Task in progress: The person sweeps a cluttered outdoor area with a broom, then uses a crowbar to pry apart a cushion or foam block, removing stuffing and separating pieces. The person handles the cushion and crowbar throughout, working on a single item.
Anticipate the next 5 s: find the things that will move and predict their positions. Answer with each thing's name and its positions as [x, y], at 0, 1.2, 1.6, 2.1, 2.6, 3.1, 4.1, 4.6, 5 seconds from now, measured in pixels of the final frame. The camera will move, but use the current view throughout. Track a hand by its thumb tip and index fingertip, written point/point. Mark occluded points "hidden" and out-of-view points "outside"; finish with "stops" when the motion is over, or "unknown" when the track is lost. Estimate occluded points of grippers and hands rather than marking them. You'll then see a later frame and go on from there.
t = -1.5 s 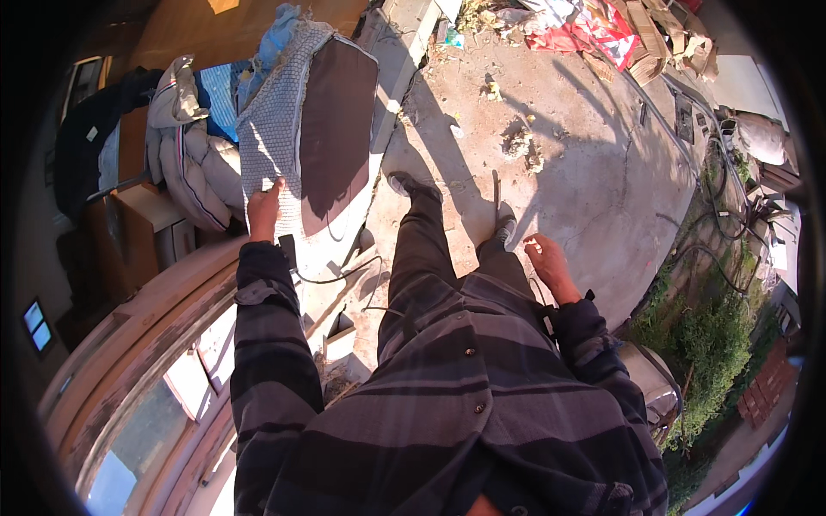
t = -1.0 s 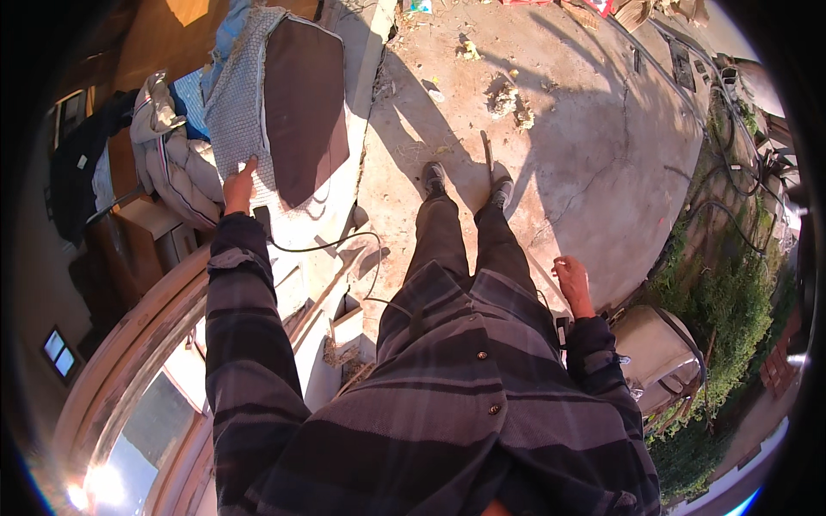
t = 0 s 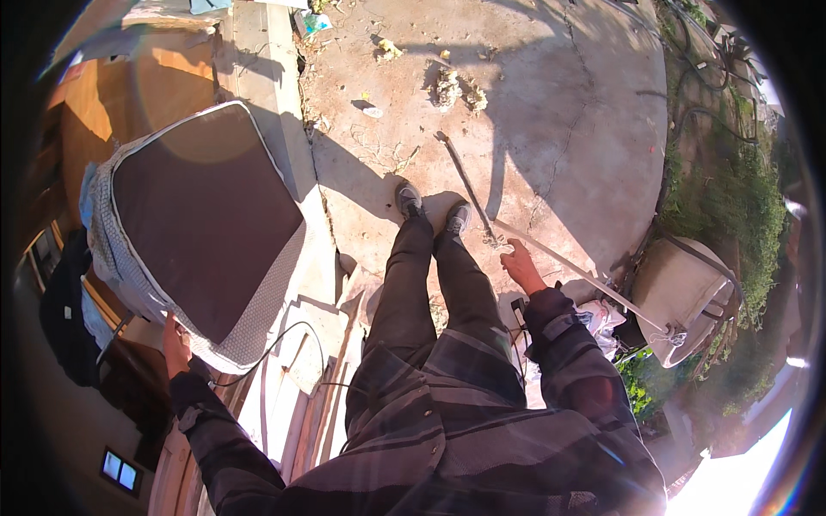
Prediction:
brown and gray torn cushion: [197, 232] [188, 241] [183, 240] [203, 234] [213, 211] [229, 196] [230, 228] [227, 211] [236, 209]
dark metal crowbar: [467, 187] [464, 166] [464, 157] [508, 113] [543, 278] [563, 160] [477, 34] outside outside
left hand: [166, 311]/[174, 317] [148, 348]/[157, 339] [140, 345]/[151, 337] [175, 313]/[184, 315] [199, 273]/[205, 282] [221, 268]/[224, 276] [218, 303]/[225, 318] [228, 299]/[231, 314] [268, 297]/[266, 315]
right hand: [502, 254]/[506, 239] [465, 211]/[468, 200] [467, 202]/[467, 197] [523, 180]/[523, 160] [545, 303]/[546, 298] [566, 208]/[564, 211] [535, 102]/[537, 110] [491, 37]/[498, 43] outside

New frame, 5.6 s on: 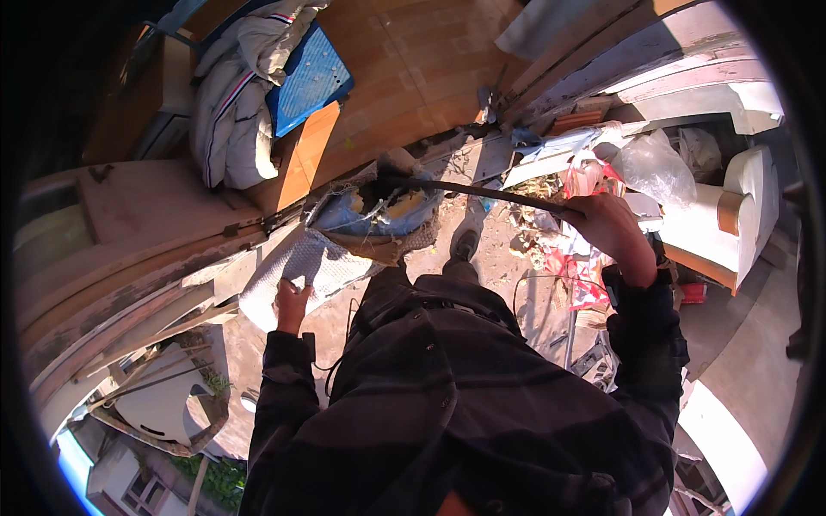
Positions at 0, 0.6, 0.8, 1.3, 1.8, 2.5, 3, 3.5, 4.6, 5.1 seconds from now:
brown and gray torn cushion: [348, 232] [362, 224] [370, 228] [367, 225] [373, 223] [377, 221] [372, 222] [368, 222] [367, 230] [364, 232]
dark metal crowbar: [490, 193] [430, 194] [430, 194] [450, 209] [443, 207] [430, 196] [409, 197] [389, 195] [377, 211] [381, 175]
left hand: [311, 289]/[293, 290] [302, 227]/[289, 223] [328, 197]/[320, 181] [319, 170]/[313, 168] [338, 170]/[327, 173] [348, 168]/[337, 173] [349, 167]/[339, 172] [353, 172]/[343, 175] [352, 177]/[343, 180] [353, 181]/[345, 189]
right hand: [569, 216]/[573, 215] [467, 197]/[465, 196] [460, 210]/[462, 213] [475, 247]/[475, 250] [467, 238]/[468, 238] [450, 214]/[450, 215] [433, 216]/[437, 219] [414, 205]/[415, 203] [383, 222]/[371, 204] [370, 175]/[371, 169]

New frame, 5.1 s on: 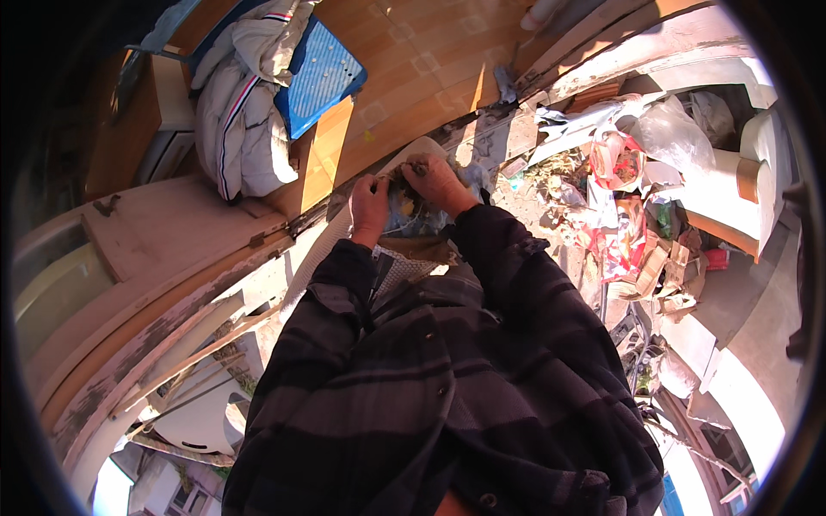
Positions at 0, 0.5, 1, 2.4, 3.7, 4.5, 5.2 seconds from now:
brown and gray torn cushion: [403, 230] [411, 223] stops
dark metal crowbar: [416, 170] [446, 147] [442, 168] [476, 144] [437, 146] [481, 167] [457, 209]
right hand: [404, 171]/[404, 164] [436, 123]/[438, 132] [427, 167]/[429, 169] [490, 98]/[493, 119] [425, 110]/[427, 121] [507, 162]/[499, 183] [452, 213]/[452, 218]

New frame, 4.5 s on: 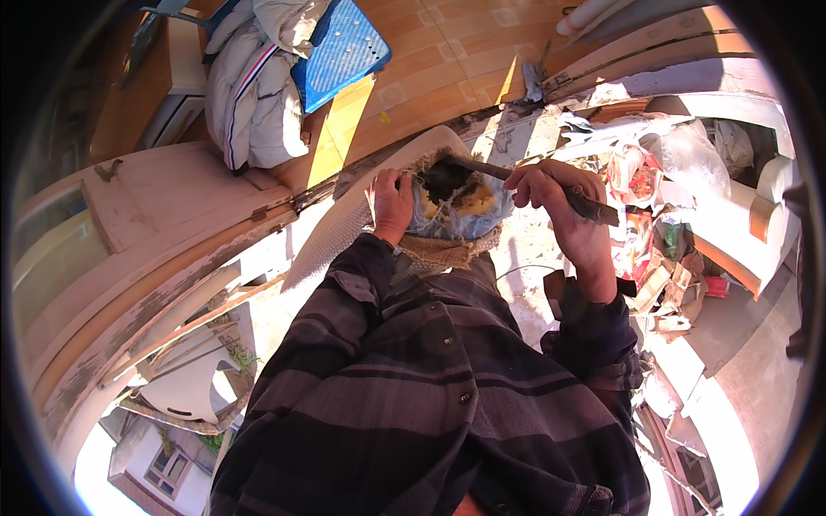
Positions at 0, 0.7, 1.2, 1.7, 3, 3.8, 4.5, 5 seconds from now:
brown and gray torn cushion: [423, 214] [422, 216] [425, 223] [431, 214] [428, 221] [430, 223] [417, 223] [387, 231]
dark metal crowbar: [510, 177] [475, 212] [437, 161] [477, 135] [436, 166] [454, 174] [464, 186] [465, 171]
left hand: [410, 177]/[401, 180] [408, 173]/[400, 178] [409, 177]/[402, 179] [412, 177]/[404, 179] [407, 174]/[400, 177] [408, 173]/[401, 177] [405, 171]/[399, 180] [279, 252]/[285, 263]
right hand: [538, 177]/[526, 196] [469, 216]/[468, 220] [426, 156]/[430, 157] [470, 73]/[480, 93] [420, 168]/[425, 171] [437, 171]/[438, 174] [443, 185]/[452, 195] [445, 166]/[446, 177]

